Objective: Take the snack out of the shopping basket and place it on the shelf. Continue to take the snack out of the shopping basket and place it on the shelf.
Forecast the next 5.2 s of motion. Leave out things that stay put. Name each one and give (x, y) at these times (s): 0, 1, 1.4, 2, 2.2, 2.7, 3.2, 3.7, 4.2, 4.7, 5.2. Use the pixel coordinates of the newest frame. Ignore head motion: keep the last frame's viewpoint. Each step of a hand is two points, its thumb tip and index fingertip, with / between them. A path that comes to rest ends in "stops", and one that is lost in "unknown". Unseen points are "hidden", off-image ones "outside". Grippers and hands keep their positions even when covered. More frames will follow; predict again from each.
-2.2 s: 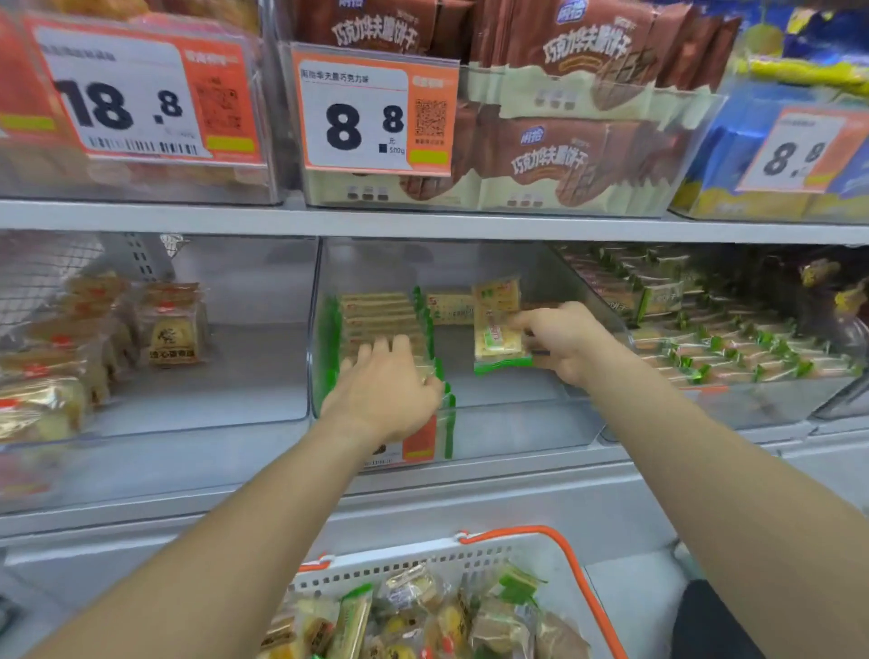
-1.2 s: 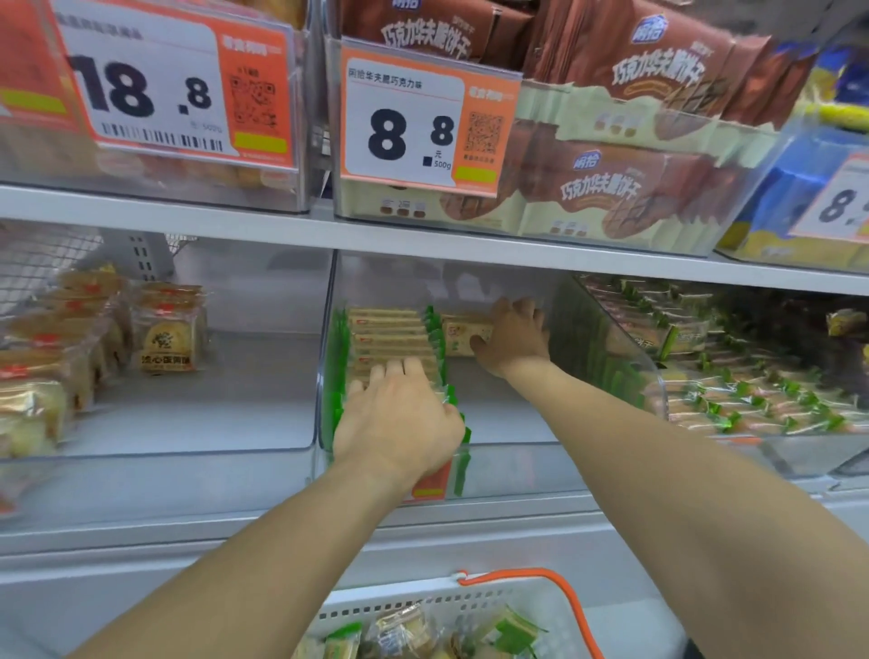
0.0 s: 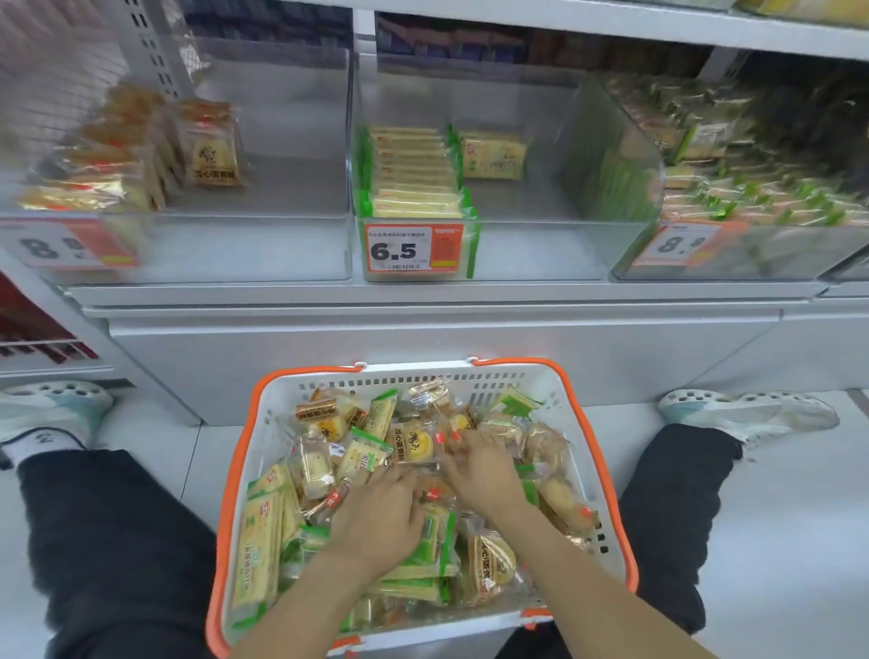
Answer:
clear-wrapped yellow pastry: hidden (430, 452) (427, 456) (367, 356) (282, 263) (232, 154) (206, 172) stops
green-edged cracker packet: (363, 458) (363, 458) (363, 458) (363, 458) (363, 458) (363, 458) (363, 458) (363, 458) (363, 458) (358, 456) (423, 442)
left hand: (420, 492)/(429, 481) (428, 430)/(418, 423) (416, 458)/(414, 433) (302, 337)/(329, 333) (138, 208)/(155, 218) (123, 156)/(114, 175) (137, 166)/(127, 169) (93, 144)/(109, 152) (303, 435)/(313, 428) (347, 497)/(359, 485) (358, 485)/(357, 470)
right hand: (440, 448)/(452, 451) (471, 441)/(464, 435) (469, 409)/(470, 425) (358, 370)/(381, 336) (281, 283)/(298, 239) (220, 145)/(255, 134) (193, 161)/(226, 162) (281, 208)/(274, 188) (385, 472)/(380, 461) (370, 459)/(376, 423) (441, 443)/(459, 430)

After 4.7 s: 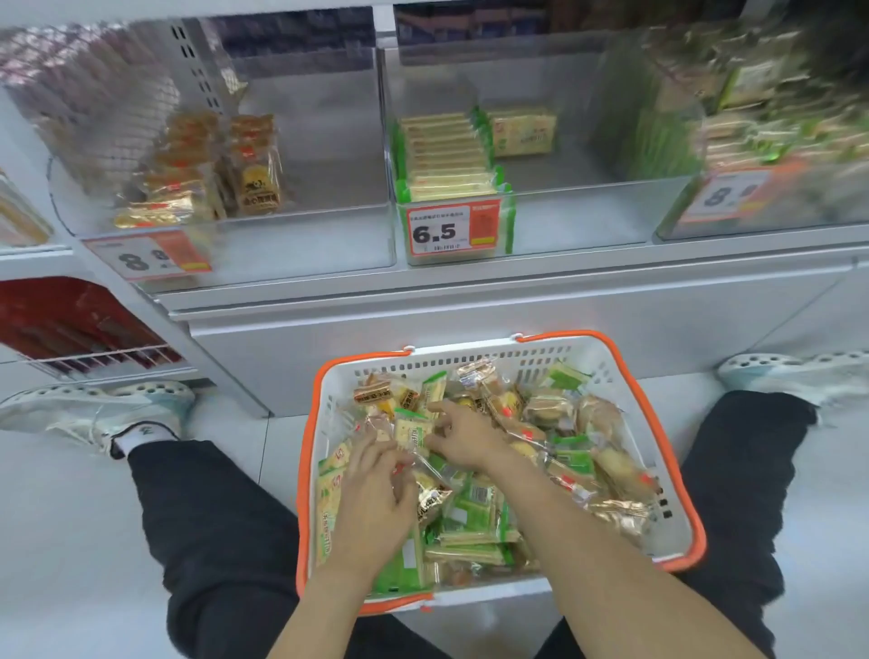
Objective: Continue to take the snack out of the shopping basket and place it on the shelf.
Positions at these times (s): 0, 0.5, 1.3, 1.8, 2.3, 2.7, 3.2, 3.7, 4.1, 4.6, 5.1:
green-edged cracker packet: (414, 432) (475, 415) (513, 390) (607, 168) (535, 143) (520, 146) (521, 147) (528, 139) stops
clear-wrapped yellow pastry: (556, 528) (556, 528) (556, 528) (556, 528) (556, 528) (556, 528) (556, 528) (556, 528) (556, 528) (554, 535) (540, 482)
left hand: (408, 468)/(418, 457) (418, 456)/(416, 443) (526, 384)/(525, 380) (505, 148)/(506, 155) (496, 173)/(463, 165) (497, 172)/(464, 162) (496, 170)/(464, 164) (514, 155)/(511, 164) (498, 418)/(500, 424) (502, 494)/(495, 469) (547, 488)/(529, 451)
right hand: (426, 434)/(428, 402) (493, 415)/(510, 402) (527, 412)/(521, 385) (614, 142)/(599, 164) (557, 135)/(541, 121) (532, 141)/(581, 106) (545, 156)/(583, 120) (579, 201)/(579, 193) (536, 439)/(535, 432) (550, 528)/(542, 506) (552, 470)/(558, 470)

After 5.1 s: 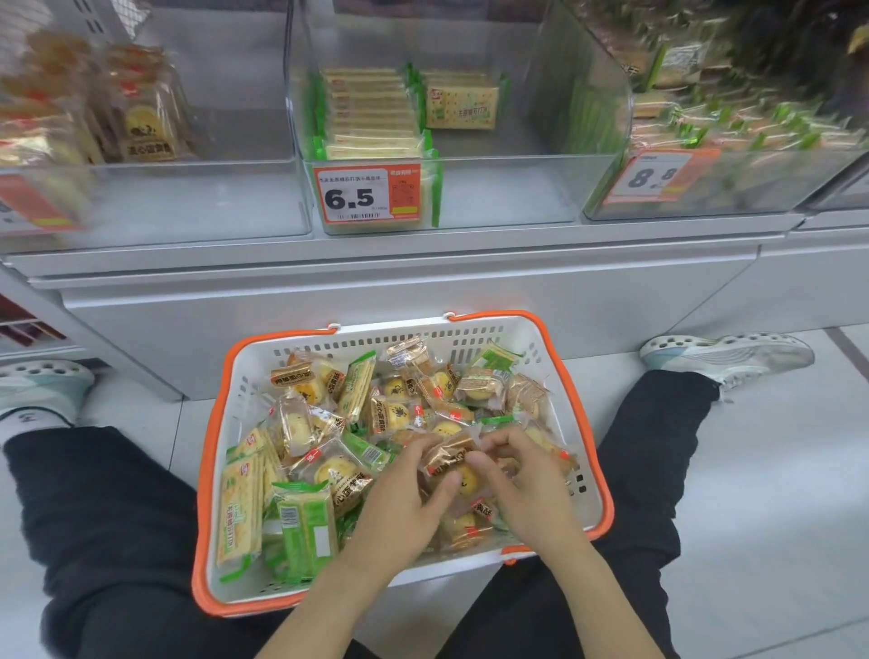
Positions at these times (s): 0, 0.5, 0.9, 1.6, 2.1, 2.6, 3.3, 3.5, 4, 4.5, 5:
clear-wrapped yellow pastry: (456, 465) (435, 453) (423, 441) (208, 212) (127, 99) (141, 151) (137, 143) stops
green-edged cracker packet: (239, 512) (239, 512) (239, 512) (239, 512) (239, 512) (239, 512) (239, 512) (239, 512) (236, 498) (304, 459) (384, 408)
left hand: (464, 470)/(450, 433) (451, 485)/(433, 445) (421, 455)/(426, 439) (83, 135)/(101, 151) (48, 113)/(51, 109) (27, 98)/(29, 109) (182, 287)/(199, 301) (259, 432)/(255, 424) (249, 543)/(242, 507) (312, 481)/(282, 437) (345, 410)/(347, 390)
right hand: (471, 452)/(477, 451) (468, 441)/(476, 442) (457, 392)/(458, 385) (235, 239)/(271, 212) (153, 113)/(163, 98) (142, 160)/(170, 161) (228, 289)/(242, 300) (287, 426)/(302, 444) (322, 470)/(326, 496) (323, 518)/(298, 467) (392, 424)/(416, 395)

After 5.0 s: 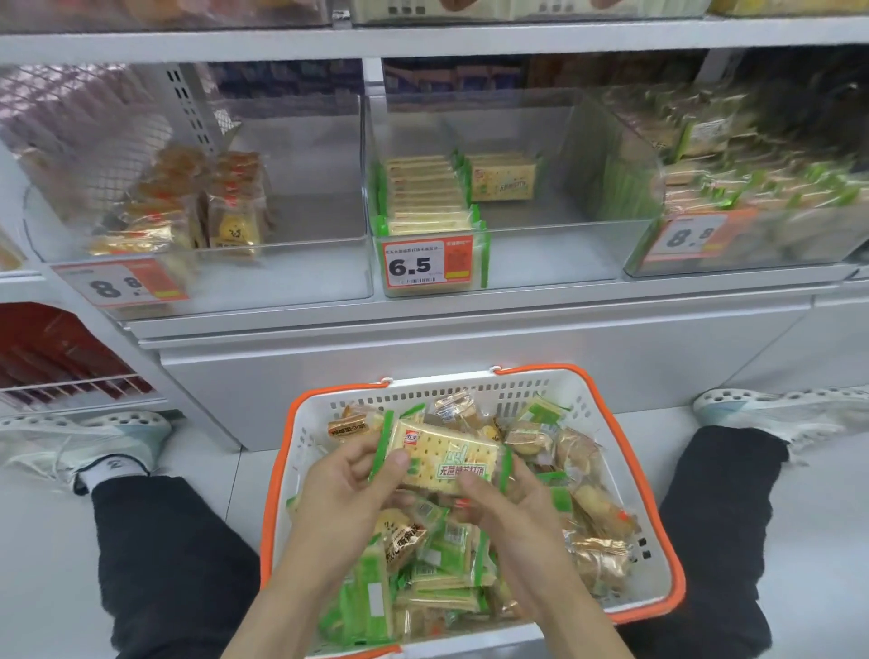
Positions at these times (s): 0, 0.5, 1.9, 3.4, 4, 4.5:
green-edged cracker packet: (443, 458) (524, 405) (501, 185) (505, 194) stops
green-edged cracker packet: hidden hidden hidden (322, 498) (361, 481) (414, 466)
left hand: (409, 458)/(409, 440) (495, 400)/(496, 350) (441, 197)/(423, 210) (333, 511)/(316, 479) (361, 470)/(359, 467) (369, 462)/(383, 454)
right hand: (452, 474)/(471, 446) (513, 444)/(525, 424) (519, 179)/(558, 146) (374, 541)/(371, 542) (354, 527)/(368, 474) (448, 463)/(438, 453)

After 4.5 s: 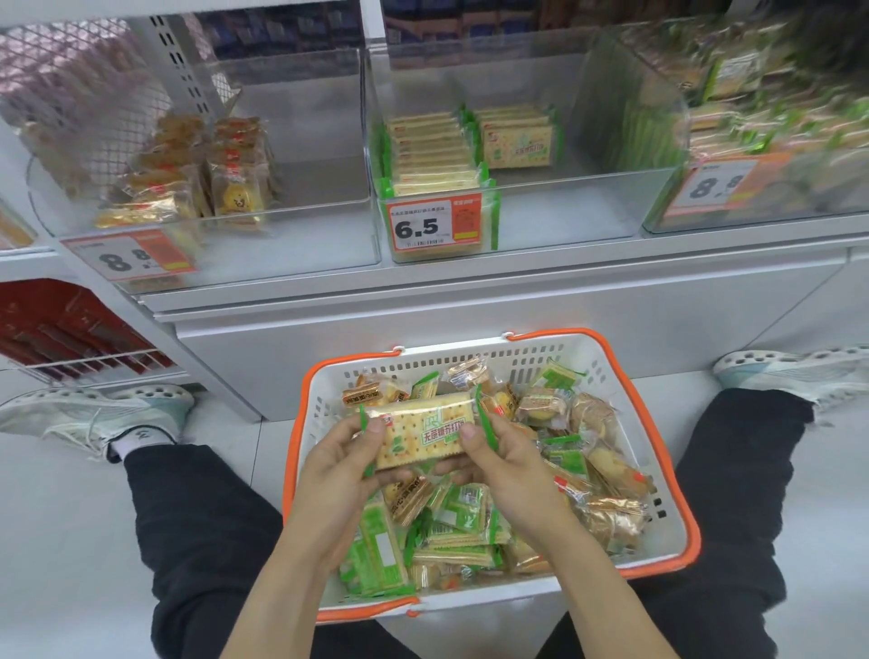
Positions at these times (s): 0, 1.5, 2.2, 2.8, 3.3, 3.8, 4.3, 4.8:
green-edged cracker packet: (426, 429) (524, 152) (515, 154) (524, 159) stops
green-edged cracker packet: (379, 548) (379, 548) (379, 548) (379, 548) (379, 548) (370, 550) (418, 524) (445, 465)
left hand: (382, 425)/(396, 418) (428, 165)/(422, 163) (430, 163)/(424, 164) (429, 141)/(434, 153) (388, 358)/(407, 362) (372, 513)/(366, 491) (383, 503)/(396, 483) (404, 484)/(383, 439)
right hand: (461, 426)/(451, 417) (522, 148)/(515, 130) (507, 183)/(545, 96) (555, 128)/(568, 107) (484, 411)/(486, 427) (427, 510)/(426, 510) (469, 456)/(437, 518) (478, 473)/(476, 449)

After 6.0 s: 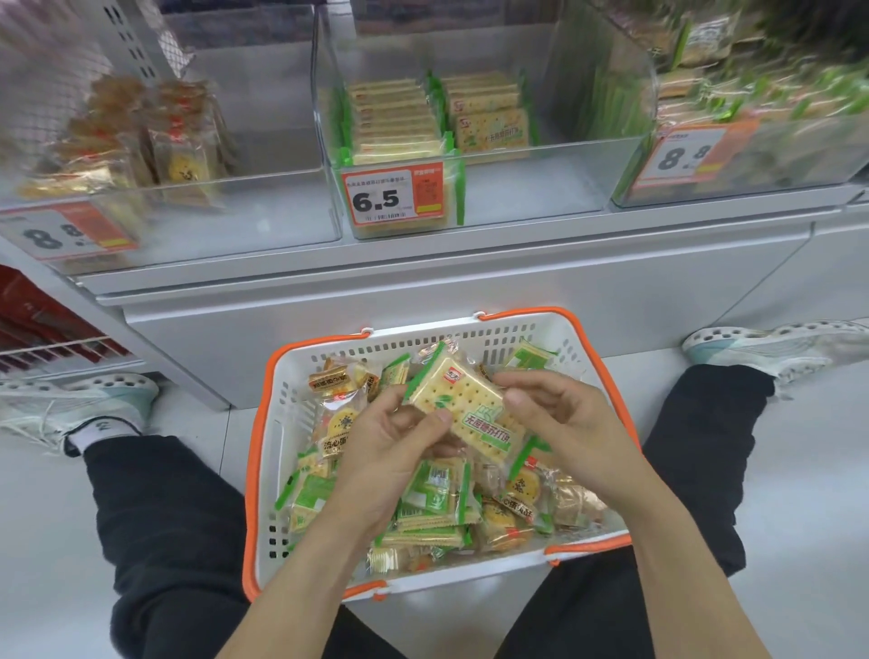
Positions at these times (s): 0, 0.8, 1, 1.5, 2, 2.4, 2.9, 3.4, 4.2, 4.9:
green-edged cracker packet: (472, 409) (515, 74) (504, 117) (487, 139) (488, 134) (487, 131) (486, 144) (483, 125) (491, 124) (491, 124)
left hand: (452, 419)/(442, 395) (445, 113)/(426, 137) (436, 115)/(418, 138) (439, 113)/(418, 133) (438, 113)/(417, 133) (432, 111)/(409, 131) (429, 112)/(404, 137) (427, 111)/(403, 135) (442, 101)/(437, 118) (359, 443)/(368, 404)
right hand: (505, 399)/(493, 378) (529, 84)/(540, 54) (520, 117)/(521, 98) (483, 160)/(501, 86) (483, 156)/(516, 96) (498, 111)/(511, 81) (481, 166)/(494, 158) (479, 144)/(475, 125) (508, 115)/(500, 114) (421, 438)/(414, 435)

